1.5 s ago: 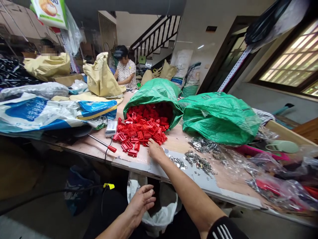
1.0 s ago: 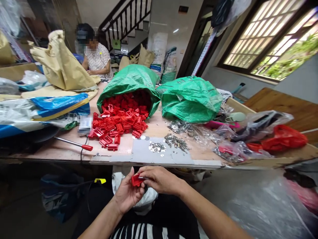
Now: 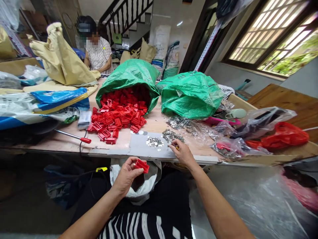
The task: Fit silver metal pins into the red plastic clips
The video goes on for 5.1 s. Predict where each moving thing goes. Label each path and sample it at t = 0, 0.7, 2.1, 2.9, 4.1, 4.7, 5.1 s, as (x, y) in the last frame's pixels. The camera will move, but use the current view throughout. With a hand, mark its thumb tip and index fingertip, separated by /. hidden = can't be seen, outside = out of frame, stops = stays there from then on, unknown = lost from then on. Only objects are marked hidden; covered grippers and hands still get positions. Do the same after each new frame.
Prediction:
small yellow-handled screwdriver: (173, 145) (153, 160) (152, 162) (153, 160) (152, 164) (154, 166) (167, 151)
small silver metal pin: (169, 145) (148, 160) (145, 163) (147, 163) hidden hidden hidden
left hand: (144, 169)/(139, 161) (147, 167)/(145, 155) (143, 167)/(143, 158) (144, 167)/(143, 157) (147, 173)/(145, 162) (147, 175)/(145, 165) (143, 167)/(140, 160)
right hand: (170, 146)/(170, 146) (149, 162)/(147, 162) (147, 162)/(147, 166) (150, 162)/(150, 165) (146, 167)/(151, 167) (150, 171)/(152, 167) (161, 151)/(160, 150)

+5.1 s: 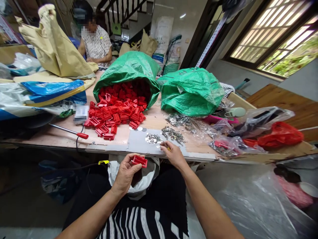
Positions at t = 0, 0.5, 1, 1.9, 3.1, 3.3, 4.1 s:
red plastic clip: (140, 161) (138, 161) (139, 155) (140, 156) (139, 146) (139, 146) (136, 153)
small yellow-handled screwdriver: (166, 147) (163, 140) (161, 147) (151, 157) (146, 152) (145, 150) (149, 154)
small flat silver metal piece: hidden hidden (154, 147) (146, 157) hidden hidden hidden
left hand: (142, 164)/(139, 156) (141, 163)/(138, 156) (139, 156)/(137, 145) (140, 155)/(140, 147) (142, 151)/(145, 141) (142, 151)/(145, 141) (142, 153)/(140, 147)
right hand: (160, 147)/(159, 147) (161, 141)/(162, 142) (155, 149)/(153, 148) (148, 163)/(146, 159) (148, 152)/(145, 151) (148, 151)/(145, 152) (150, 156)/(146, 152)

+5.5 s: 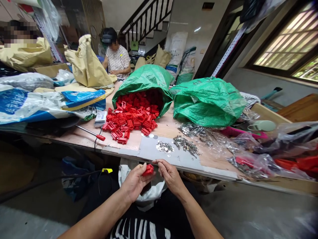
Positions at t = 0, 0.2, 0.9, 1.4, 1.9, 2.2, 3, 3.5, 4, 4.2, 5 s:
red plastic clip: (148, 171) (146, 178) hidden hidden hidden hidden hidden hidden hidden hidden hidden
red plastic clip: hidden hidden (146, 131) (141, 160) (148, 179) (147, 180) (150, 177) (151, 166) (152, 165) (152, 166) (153, 173)
small yellow-handled screwdriver: (156, 165) (155, 163) (152, 159) (151, 156) (190, 154) hidden hidden (192, 156) (164, 165) stops
small silver metal pin: hidden hidden hidden hidden hidden hidden hidden (185, 152) (159, 164) (158, 164) hidden
left hand: (147, 164)/(148, 166) (146, 171)/(143, 167) (145, 173)/(144, 173) (137, 160)/(137, 153) (151, 169)/(148, 170) (152, 171)/(147, 172) (153, 177)/(150, 168) (155, 171)/(151, 161) (156, 169)/(154, 158) (156, 170)/(155, 159) (156, 175)/(158, 165)
right hand: (158, 163)/(153, 162) (157, 158)/(153, 156) (147, 132)/(148, 131) (145, 158)/(144, 160) (187, 154)/(186, 154) (186, 149)/(185, 149) (188, 154)/(186, 153) (185, 154)/(184, 154) (161, 166)/(159, 166) (161, 167)/(157, 166) (157, 170)/(159, 168)

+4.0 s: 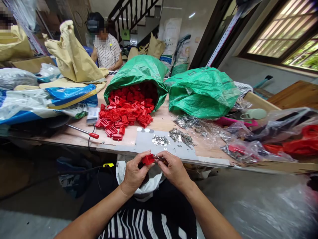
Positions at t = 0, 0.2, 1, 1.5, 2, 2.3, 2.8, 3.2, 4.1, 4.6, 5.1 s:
red plastic clip: (148, 159) (148, 161) (150, 167) (150, 172) (149, 169) (144, 162) (144, 161) (144, 161) (147, 159) stops
small yellow-handled screwdriver: (160, 159) (159, 159) (160, 161) (160, 167) (160, 167) (173, 151) hidden hidden (160, 155) stops
left hand: (152, 164)/(150, 153) (153, 164)/(151, 154) (153, 169)/(154, 160) (152, 176)/(154, 166) (150, 172)/(149, 163) (148, 165)/(146, 157) (148, 165)/(146, 157) (148, 165)/(146, 157) (152, 163)/(149, 155) stops
right hand: (157, 160)/(155, 160) (157, 161)/(153, 161) (153, 164)/(155, 162) (156, 172)/(157, 167) (157, 172)/(155, 167) (169, 152)/(168, 151) (167, 149)/(166, 149) (168, 148)/(168, 148) (153, 154)/(153, 154) stops

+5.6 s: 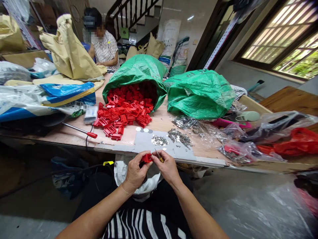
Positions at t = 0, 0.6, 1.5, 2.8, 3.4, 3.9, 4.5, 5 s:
red plastic clip: (147, 158) (146, 156) (149, 156) (144, 146) (144, 147) (145, 147) (143, 151) (147, 154)
small yellow-handled screwdriver: (160, 157) (159, 157) (160, 156) (152, 152) (150, 151) (150, 151) (156, 153) (154, 155)
left hand: (150, 161)/(151, 153) (151, 160)/(149, 151) (153, 160)/(153, 152) (146, 151)/(149, 141) (146, 150)/(149, 141) (146, 150)/(149, 143) (146, 155)/(147, 149) (145, 148)/(146, 150)
right hand: (153, 156)/(152, 155) (155, 156)/(152, 155) (152, 157)/(154, 155) (152, 153)/(149, 151) (153, 152)/(150, 152) (152, 151)/(149, 152) (155, 154)/(151, 153) (153, 158)/(148, 149)

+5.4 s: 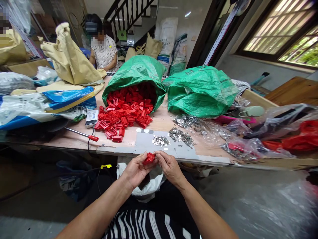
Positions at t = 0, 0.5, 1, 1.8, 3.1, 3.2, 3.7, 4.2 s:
red plastic clip: hidden (116, 139) (116, 137) (138, 165) (144, 160) (144, 160) (145, 160) (147, 160)
small yellow-handled screwdriver: hidden hidden hidden (152, 159) (160, 155) (157, 158) (151, 164) (153, 165)
left hand: (147, 152)/(149, 154) (149, 174)/(148, 165) (145, 171)/(143, 168) (141, 160)/(139, 159) (143, 156)/(145, 150) (143, 155)/(145, 150) (145, 156)/(146, 150) (146, 157)/(148, 150)
right hand: (156, 155)/(150, 156) (145, 153)/(141, 152) (120, 139)/(120, 135) (153, 160)/(152, 163) (155, 157)/(155, 160) (151, 160)/(152, 163) (151, 163)/(150, 167) (152, 165)/(152, 169)

